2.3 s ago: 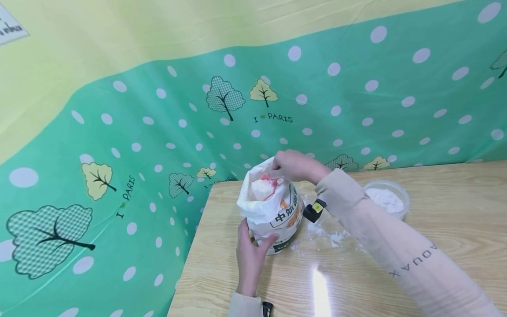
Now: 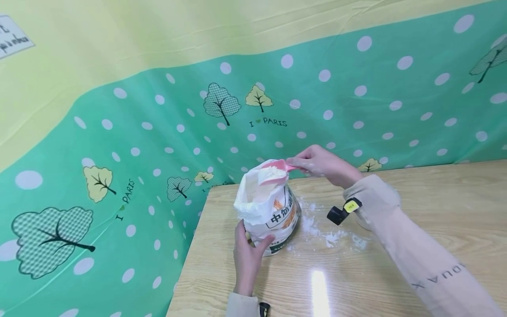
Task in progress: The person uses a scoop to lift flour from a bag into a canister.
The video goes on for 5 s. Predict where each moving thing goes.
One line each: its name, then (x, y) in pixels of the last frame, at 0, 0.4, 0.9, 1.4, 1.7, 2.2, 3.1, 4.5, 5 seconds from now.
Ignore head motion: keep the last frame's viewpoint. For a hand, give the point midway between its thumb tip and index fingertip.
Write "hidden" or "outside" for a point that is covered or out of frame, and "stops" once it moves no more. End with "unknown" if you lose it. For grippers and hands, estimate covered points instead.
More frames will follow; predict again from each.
pink plastic scoop: (276, 171) (287, 170) (303, 168) (324, 172) (335, 173) (354, 176) (382, 183) (392, 188) (394, 185)
right hand: (291, 168) (300, 168) (320, 168) (341, 172) (351, 173) (370, 176) (399, 185) (401, 184) (401, 179)

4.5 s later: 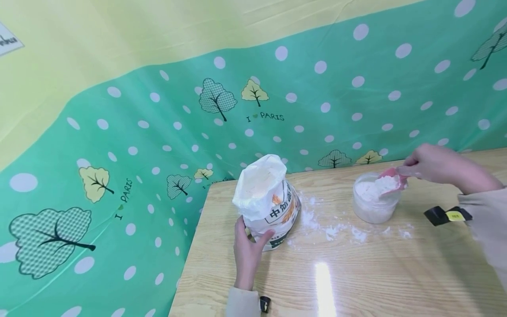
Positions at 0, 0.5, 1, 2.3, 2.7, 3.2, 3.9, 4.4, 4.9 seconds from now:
pink plastic scoop: (391, 180) (393, 177) (394, 175) (391, 171) (384, 171) (370, 178) (345, 187) (333, 196) (322, 209)
right hand: (401, 176) (400, 172) (403, 170) (401, 169) (394, 169) (379, 174) (363, 194) (348, 202) (334, 216)

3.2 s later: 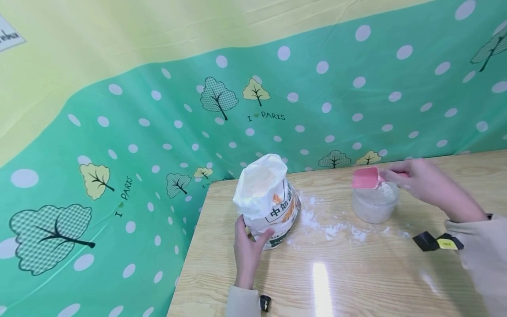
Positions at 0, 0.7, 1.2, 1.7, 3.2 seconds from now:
pink plastic scoop: (370, 178) (346, 187) (334, 196) (323, 209) hidden
right hand: (379, 174) (363, 194) (348, 201) (334, 216) unknown

